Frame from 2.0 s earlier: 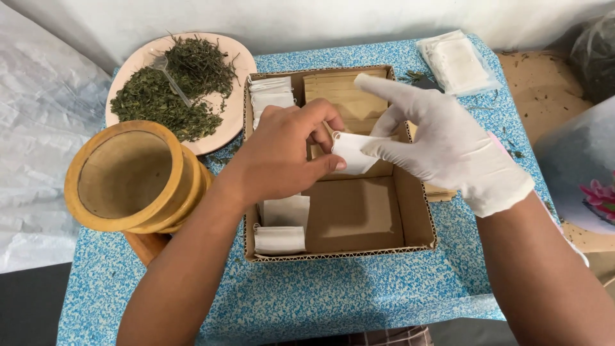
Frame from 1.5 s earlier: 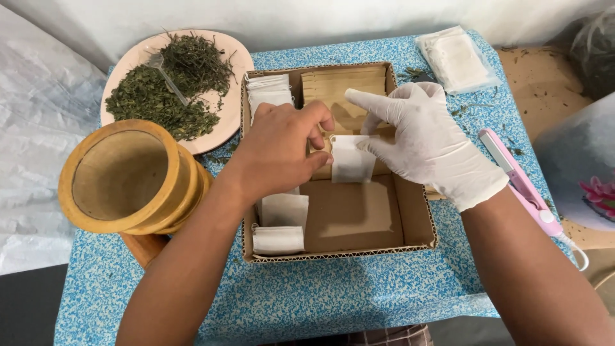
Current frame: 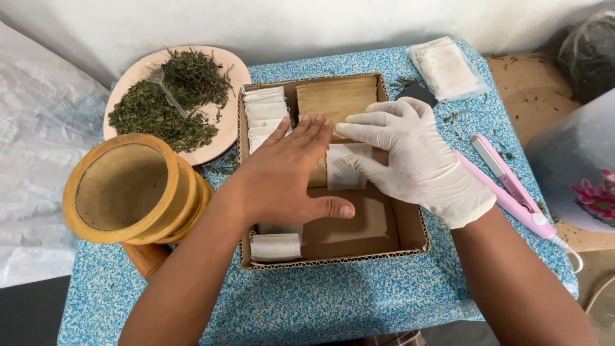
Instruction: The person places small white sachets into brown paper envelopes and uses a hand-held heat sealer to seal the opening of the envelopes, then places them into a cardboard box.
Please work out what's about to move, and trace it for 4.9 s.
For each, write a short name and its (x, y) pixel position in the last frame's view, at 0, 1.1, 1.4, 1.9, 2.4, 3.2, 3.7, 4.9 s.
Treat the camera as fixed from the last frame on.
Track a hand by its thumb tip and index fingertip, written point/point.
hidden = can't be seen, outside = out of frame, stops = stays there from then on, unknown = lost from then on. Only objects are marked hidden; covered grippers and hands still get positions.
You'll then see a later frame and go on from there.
small white sachet with string: (346, 166) (350, 157) (350, 157) (350, 157) (338, 163) (329, 139) (336, 153) (334, 156)
pink hand-held heat sealer: (509, 187) (507, 178) (534, 150) (396, 133) (388, 131) (375, 118) (366, 125) (361, 129)
left hand: (357, 210)/(332, 121) (547, 231)/(507, 161) (520, 218)/(507, 124) (340, 177)/(329, 140) (327, 148)/(319, 149) (325, 142)/(309, 115) (332, 146)/(314, 143) (333, 147)/(315, 145)
right hand: (351, 155)/(338, 131) (480, 190)/(499, 156) (489, 163)/(507, 130) (392, 151)/(385, 107) (392, 148)/(379, 107) (370, 131)/(367, 102) (365, 141)/(366, 105) (359, 142)/(360, 108)

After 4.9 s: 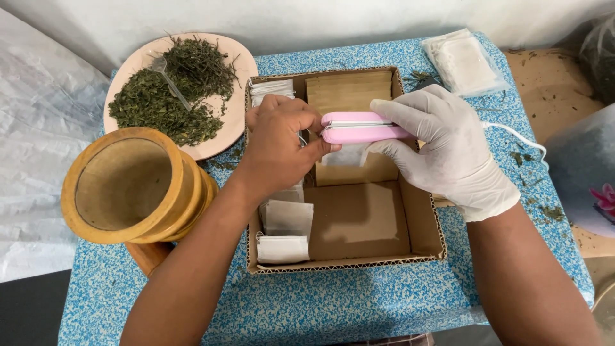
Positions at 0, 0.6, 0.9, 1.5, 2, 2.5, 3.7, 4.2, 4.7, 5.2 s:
small white sachet with string: (344, 155) (347, 157) (350, 162) (345, 160) (342, 162) (342, 165) stops
left hand: (343, 145)/(324, 142) (348, 153)/(330, 138) (350, 156)/(343, 132) (348, 151)/(342, 128) (347, 147)/(335, 139) (346, 148)/(335, 138) (345, 150)/(335, 132) stops
right hand: (371, 141)/(374, 104) (379, 135)/(374, 109) (377, 139)/(369, 115) (366, 143)/(372, 117) (371, 146)/(362, 116) (363, 153)/(356, 104) (353, 157)/(357, 109) stops

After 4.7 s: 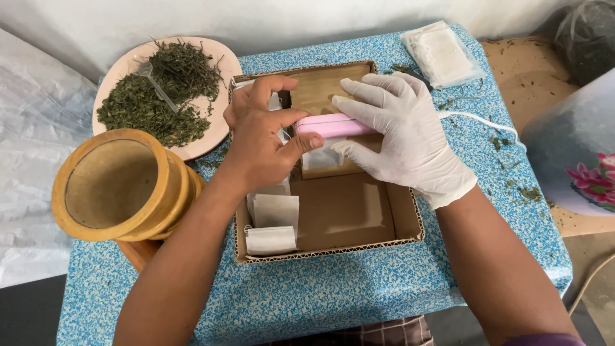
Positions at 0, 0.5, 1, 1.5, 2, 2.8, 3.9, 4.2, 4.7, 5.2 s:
right hand: (332, 147)/(333, 101) (335, 147)/(333, 100) (334, 147)/(334, 101) (334, 147)/(334, 100) (335, 146)/(334, 101) (334, 147)/(334, 101) (335, 146)/(333, 101) (335, 145)/(333, 101) (335, 145)/(334, 101) (345, 141)/(334, 103)

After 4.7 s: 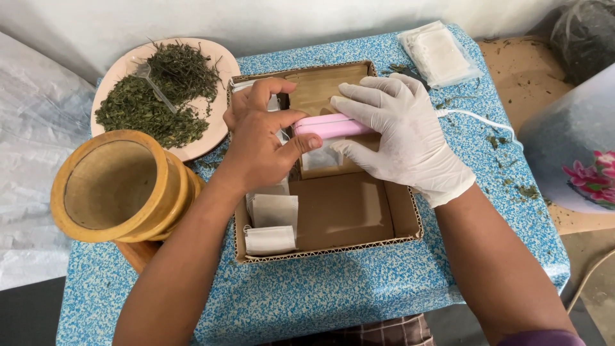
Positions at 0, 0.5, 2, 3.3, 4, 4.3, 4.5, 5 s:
small white sachet with string: (322, 157) (322, 157) (324, 160) (323, 158) (326, 171) stops
pink hand-held heat sealer: (348, 125) (348, 126) (350, 128) (349, 126) (350, 123) (353, 119) (360, 114) (474, 114)
left hand: (324, 141)/(316, 126) (324, 141)/(316, 125) (326, 144)/(316, 136) (323, 141)/(315, 133) (326, 145)/(312, 99) (326, 141)/(322, 93) (332, 135)/(332, 87) (428, 114)/(454, 81)
right hand: (333, 145)/(332, 101) (343, 140)/(332, 103) (331, 150)/(332, 105) (331, 148)/(332, 104) (344, 141)/(334, 96) (349, 135)/(338, 93) (361, 130)/(344, 84) (444, 125)/(465, 78)

